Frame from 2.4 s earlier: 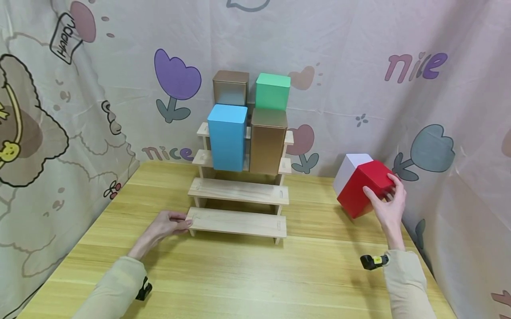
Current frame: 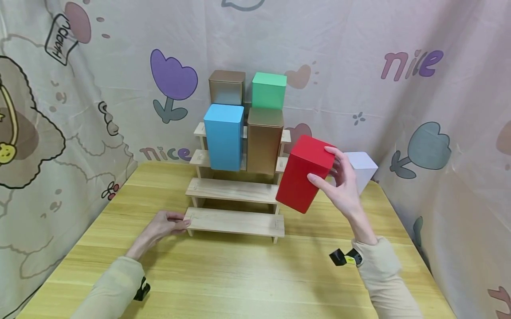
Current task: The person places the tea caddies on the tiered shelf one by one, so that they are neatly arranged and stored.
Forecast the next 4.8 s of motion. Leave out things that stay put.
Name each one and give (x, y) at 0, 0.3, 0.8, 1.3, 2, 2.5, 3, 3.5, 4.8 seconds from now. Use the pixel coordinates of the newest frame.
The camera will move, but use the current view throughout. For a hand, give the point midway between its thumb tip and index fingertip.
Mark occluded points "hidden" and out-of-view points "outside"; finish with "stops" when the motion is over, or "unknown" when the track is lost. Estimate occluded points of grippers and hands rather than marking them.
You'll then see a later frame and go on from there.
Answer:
red tea caddy: (305, 174) (294, 174) (276, 175) (257, 175) (235, 175) (226, 176) (222, 177) (219, 177) (218, 175)
right hand: (315, 163) (303, 163) (282, 164) (261, 163) (238, 163) (228, 164) (225, 165) (222, 167) (220, 163)

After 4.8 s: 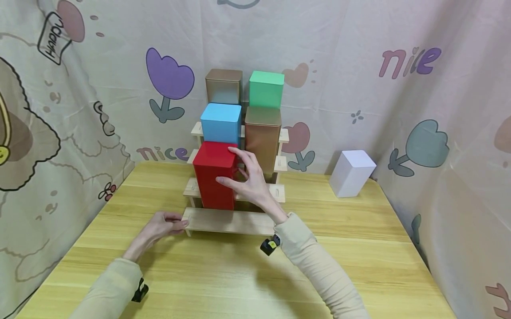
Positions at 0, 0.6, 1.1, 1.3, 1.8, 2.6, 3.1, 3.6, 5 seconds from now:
right hand: (218, 163) (218, 163) (218, 162) (218, 162) (219, 162) (236, 164) (278, 160) (319, 155) (346, 168)

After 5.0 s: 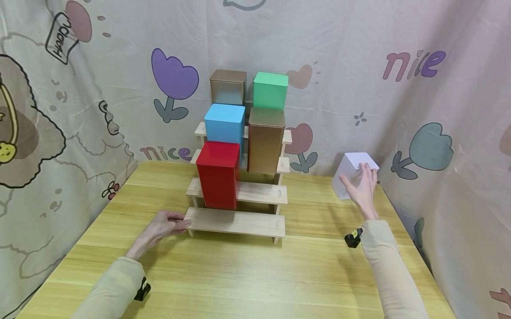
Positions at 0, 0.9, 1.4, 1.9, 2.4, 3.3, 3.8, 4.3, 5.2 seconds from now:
white tea caddy: (354, 175) (350, 180) (350, 180) (350, 180) (350, 181) (348, 174) (345, 168) (339, 165) (323, 170)
right hand: (349, 170) (348, 174) (352, 173) (355, 173) (354, 174) (356, 166) (354, 159) (350, 155) (334, 160)

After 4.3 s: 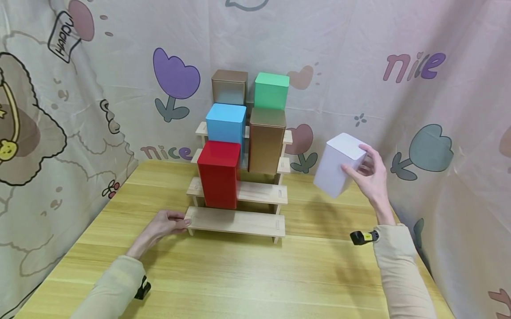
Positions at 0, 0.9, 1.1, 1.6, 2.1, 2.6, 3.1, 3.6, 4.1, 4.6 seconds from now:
white tea caddy: (339, 166) (323, 170) (319, 173) (305, 178) (292, 182) (281, 184) (271, 181) (268, 179) stops
right hand: (350, 155) (334, 160) (329, 162) (314, 168) (300, 171) (287, 173) (278, 172) (274, 168) stops

